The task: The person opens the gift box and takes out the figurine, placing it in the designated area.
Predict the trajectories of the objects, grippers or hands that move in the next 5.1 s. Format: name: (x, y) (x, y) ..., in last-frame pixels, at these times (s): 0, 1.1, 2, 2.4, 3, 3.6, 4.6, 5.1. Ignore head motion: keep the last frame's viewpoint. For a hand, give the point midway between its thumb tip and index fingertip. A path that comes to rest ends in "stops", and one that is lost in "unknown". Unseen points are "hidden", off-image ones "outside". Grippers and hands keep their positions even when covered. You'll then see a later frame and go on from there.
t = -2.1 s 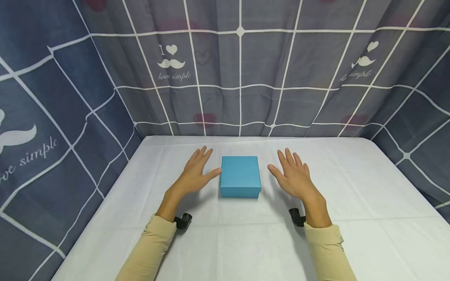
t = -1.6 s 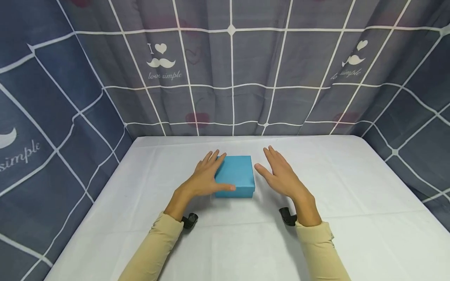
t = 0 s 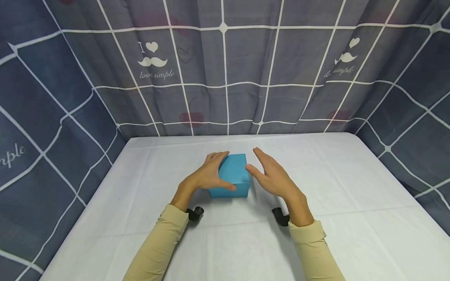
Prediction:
blue gift box lid: (230, 171) (229, 168) (213, 168) (209, 170) (207, 175) (206, 179) (202, 182) (195, 181)
left hand: (231, 170) (228, 165) (211, 165) (207, 168) (205, 172) (206, 172) (202, 171) (189, 172)

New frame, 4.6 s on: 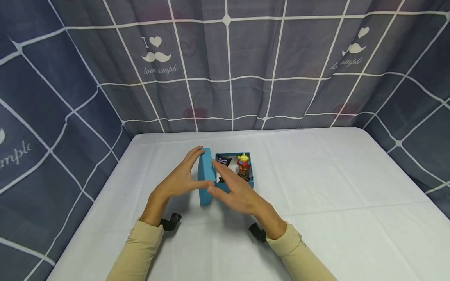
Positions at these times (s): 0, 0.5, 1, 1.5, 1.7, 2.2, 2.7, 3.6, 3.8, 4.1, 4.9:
blue gift box lid: (206, 176) (199, 176) (198, 175) (194, 168) (196, 168) (196, 168) (196, 171) (193, 174) stops
left hand: (207, 166) (193, 167) (192, 169) (183, 165) (182, 166) (179, 168) (177, 170) (174, 176) (175, 170) (185, 168) (209, 171)

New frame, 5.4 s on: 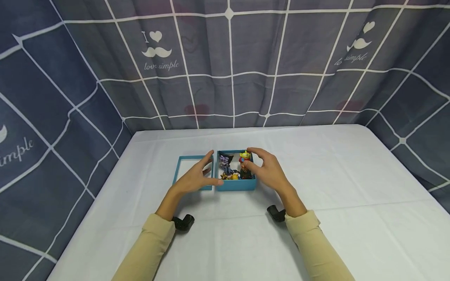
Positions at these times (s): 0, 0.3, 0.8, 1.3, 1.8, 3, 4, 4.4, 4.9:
right hand: (244, 155) (242, 155) (235, 155) (231, 158) (229, 158) (232, 156) (231, 157) stops

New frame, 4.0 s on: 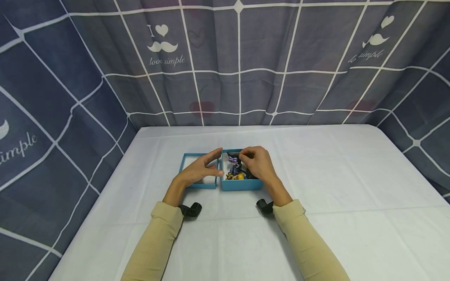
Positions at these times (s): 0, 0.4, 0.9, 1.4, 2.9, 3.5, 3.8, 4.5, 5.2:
black and purple figurine: (234, 160) (234, 159) (236, 158) (236, 158) (246, 151) (257, 148) (264, 148) (274, 153) (273, 158)
right hand: (237, 156) (234, 160) (234, 157) (234, 157) (246, 146) (258, 145) (265, 145) (276, 150) (274, 155)

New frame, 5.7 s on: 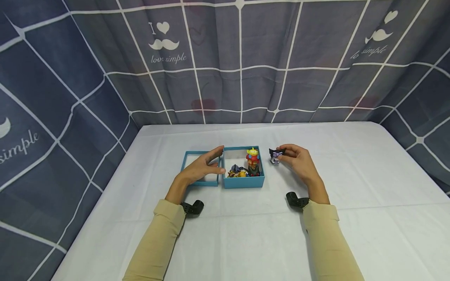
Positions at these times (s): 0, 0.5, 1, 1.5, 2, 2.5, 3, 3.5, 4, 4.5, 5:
right hand: (278, 153) (278, 152) (279, 150) (278, 139) (250, 149) (247, 150) (246, 149) (246, 149) (249, 149) (250, 151) (245, 154)

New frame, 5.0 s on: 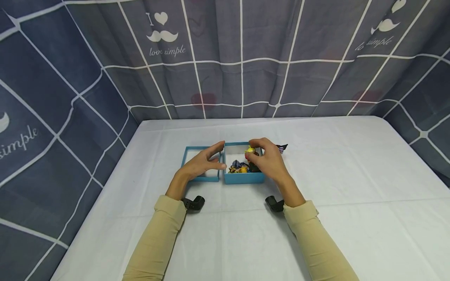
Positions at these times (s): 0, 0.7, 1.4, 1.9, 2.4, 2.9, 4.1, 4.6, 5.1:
yellow and red alien figurine: (252, 154) (250, 156) (247, 156) (247, 155) (247, 156) (248, 155) (259, 144) (278, 142) (285, 142)
right hand: (246, 149) (245, 153) (248, 145) (246, 150) (245, 152) (245, 151) (259, 137) (277, 133) (286, 133)

